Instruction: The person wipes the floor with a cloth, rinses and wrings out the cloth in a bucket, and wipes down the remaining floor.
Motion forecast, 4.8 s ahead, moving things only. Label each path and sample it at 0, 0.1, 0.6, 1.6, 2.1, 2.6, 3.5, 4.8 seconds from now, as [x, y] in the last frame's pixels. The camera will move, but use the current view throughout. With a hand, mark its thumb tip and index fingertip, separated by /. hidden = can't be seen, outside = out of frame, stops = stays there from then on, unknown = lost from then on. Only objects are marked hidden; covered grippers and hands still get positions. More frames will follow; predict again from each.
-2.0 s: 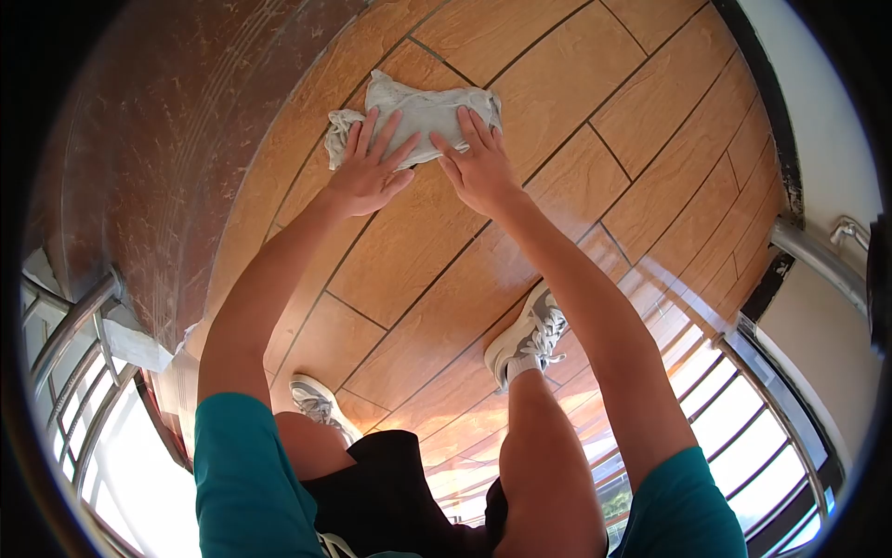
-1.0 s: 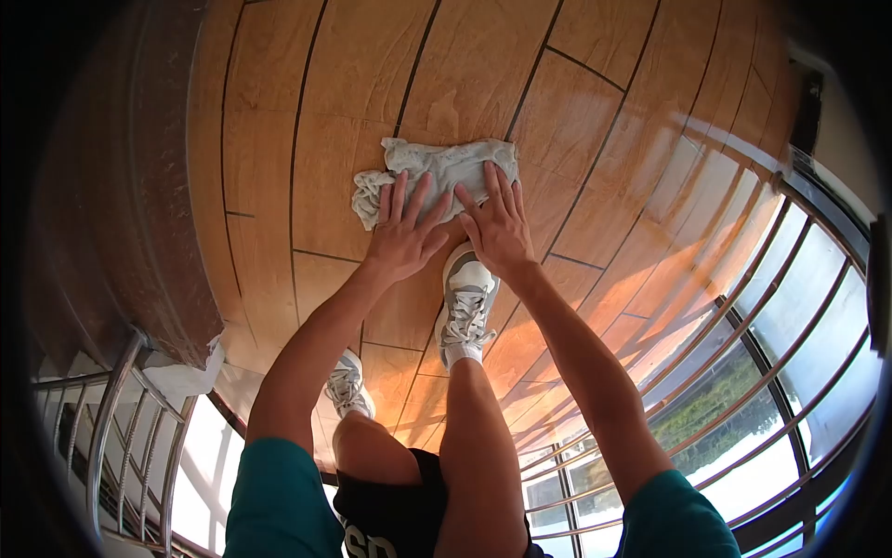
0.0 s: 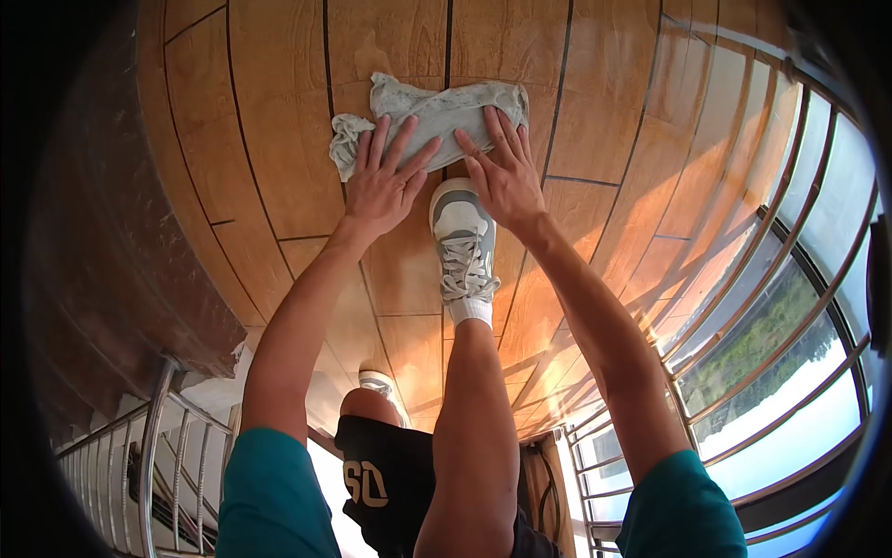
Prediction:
light grey cleaning cloth: [432, 119] [426, 116] [406, 12] [540, 101] [601, 232] [656, 462] [639, 441] [630, 135]
left hand: [421, 159]/[439, 129] [416, 152]/[435, 123] [389, 54]/[408, 22] [513, 131]/[547, 119] [550, 228]/[566, 211] [629, 485]/[636, 470] [617, 451]/[611, 436] [605, 176]/[620, 143]
right hand: [467, 155]/[457, 126] [469, 149]/[457, 121] [444, 44]/[428, 16] [575, 148]/[571, 124] [639, 246]/[635, 230] [678, 451]/[684, 442] [658, 447]/[663, 436] [637, 177]/[636, 154]

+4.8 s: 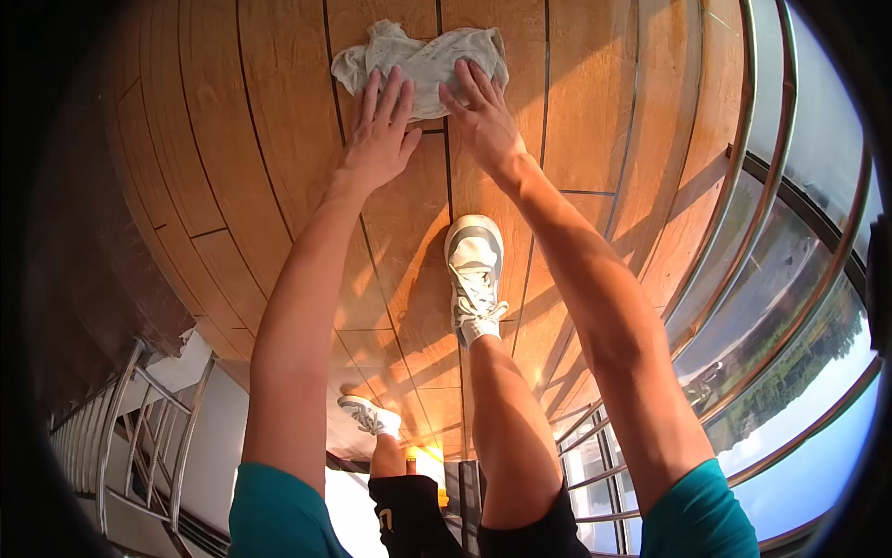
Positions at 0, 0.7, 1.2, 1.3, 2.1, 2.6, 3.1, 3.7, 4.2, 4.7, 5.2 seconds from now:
light grey cleaning cloth: [424, 67] outside [546, 141] [578, 95] [594, 165] [649, 52] [576, 132] [575, 100] [712, 67] outside [562, 40]
left hand: [412, 122]/[411, 79] outside [539, 189]/[552, 144] [568, 150]/[576, 105] [576, 198]/[596, 167] [646, 81]/[653, 53] [541, 163]/[549, 126] [542, 139]/[558, 109] [704, 77]/[713, 65] outside [543, 56]/[558, 24]
right hand: [457, 111]/[442, 85] [567, 1]/outside [559, 175]/[561, 152] [588, 127]/[588, 105] [608, 192]/[610, 172] [650, 87]/[651, 70] [575, 164]/[578, 140] [586, 147]/[589, 123] [711, 95]/[714, 85] [631, 12]/outside [598, 57]/[590, 32]

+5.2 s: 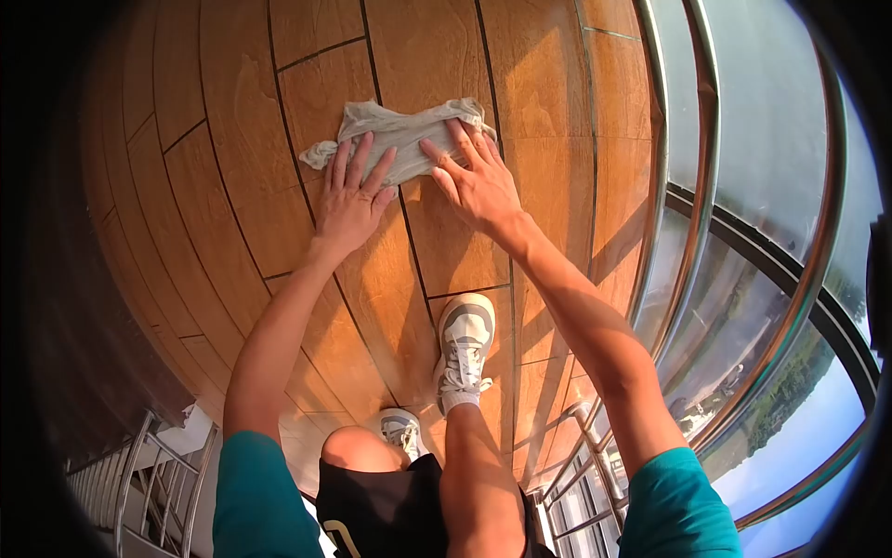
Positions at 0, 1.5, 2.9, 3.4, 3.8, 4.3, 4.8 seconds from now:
light grey cleaning cloth: [401, 138] [382, 514] outside outside outside outside outside
left hand: [392, 159]/[397, 120] [364, 541]/[362, 532] outside outside outside outside outside/[429, 557]
right hand: [437, 146]/[431, 116] [401, 553]/[407, 548] outside outside outside outside outside

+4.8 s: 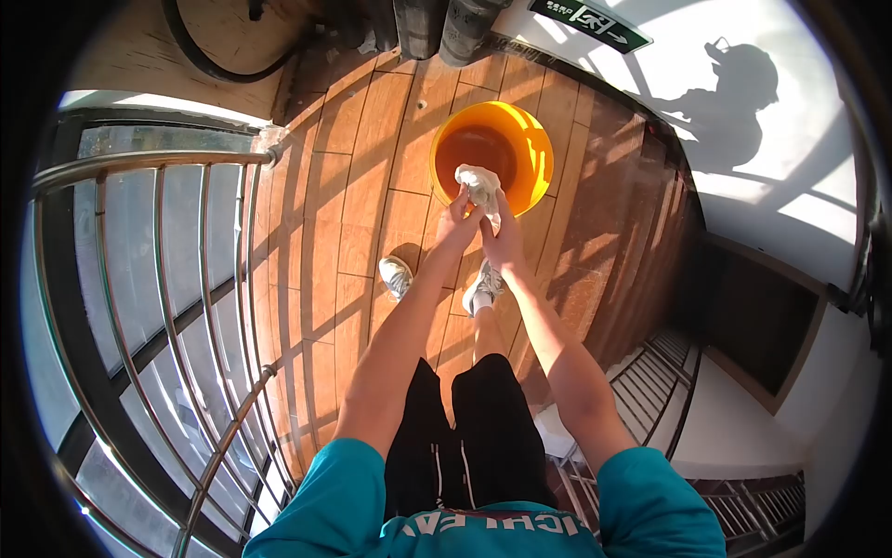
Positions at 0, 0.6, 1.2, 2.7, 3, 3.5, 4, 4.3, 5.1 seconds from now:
light grey cleaning cloth: [479, 187] [494, 162] [476, 158] [492, 174] [509, 163] [509, 155] [497, 157] [501, 163] [489, 163]
left hand: [478, 204]/[463, 180] [485, 212]/[478, 183] [462, 198]/[463, 175] [466, 157]/[461, 163] [487, 152]/[503, 160] [488, 151]/[489, 164] [459, 135]/[465, 159] [457, 141]/[468, 154] [478, 192]/[474, 192]
right hand: [484, 216]/[497, 188] [516, 213]/[516, 197] [476, 180]/[467, 157] [496, 162]/[488, 163] [510, 163]/[505, 161] [505, 155]/[505, 162] [529, 143]/[518, 153] [523, 158]/[519, 162] [500, 182]/[500, 182]

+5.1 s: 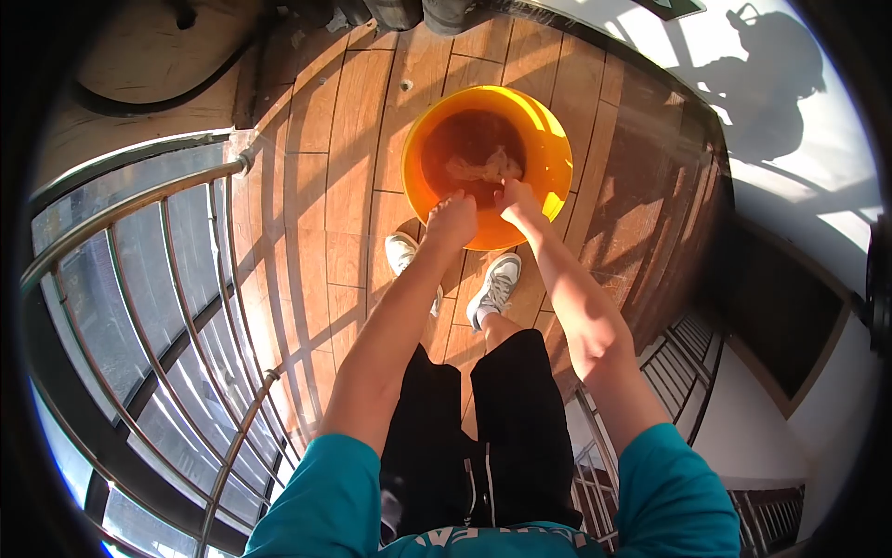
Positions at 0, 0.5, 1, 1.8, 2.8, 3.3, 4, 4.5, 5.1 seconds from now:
light grey cleaning cloth: [484, 169] [466, 184] [463, 186] [522, 177] [536, 181] [523, 208] [558, 283] [749, 509] [592, 437]
left hand: [470, 209]/[466, 208] [473, 199]/[469, 192] [457, 186]/[456, 174] [498, 173]/[498, 182] [515, 166]/[520, 184] [460, 176]/[474, 190] [363, 268]/[343, 266] outside/[658, 522] unknown
right hand: [500, 192]/[501, 189] [468, 197]/[465, 190] [455, 194]/[453, 191] [512, 190]/[522, 184] [538, 185]/[528, 185] [577, 220]/[561, 199] [748, 382]/[720, 265] unknown

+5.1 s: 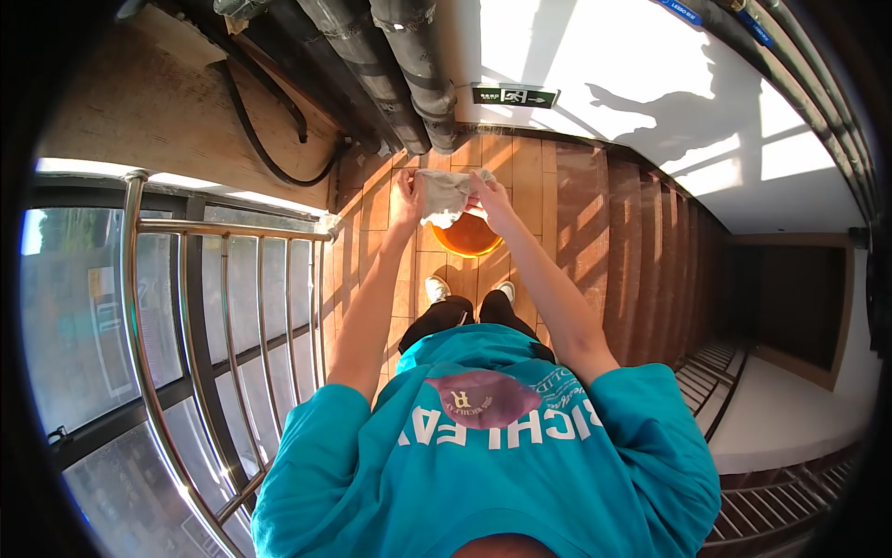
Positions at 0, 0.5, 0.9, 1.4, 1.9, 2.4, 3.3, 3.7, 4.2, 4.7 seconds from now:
light grey cleaning cloth: [445, 195] [435, 205] [452, 198] [466, 189] [458, 195] [454, 209] [447, 216] [435, 214] [416, 234] [391, 301]
left hand: [417, 173]/[417, 175] [432, 182]/[434, 185] [441, 224]/[436, 221] [442, 189]/[440, 183] [423, 183]/[430, 189] [433, 199]/[417, 203] [397, 200]/[392, 206] [403, 222]/[398, 207] [380, 231]/[377, 237] [397, 341]/[373, 330]
right hand: [472, 172]/[465, 181] [444, 195]/[452, 198] [468, 173]/[470, 168] [476, 173]/[474, 166] [490, 185]/[490, 178] [490, 184]/[491, 176] [493, 202]/[494, 193] [474, 200]/[471, 196] [444, 185]/[446, 190] [402, 289]/[383, 262]

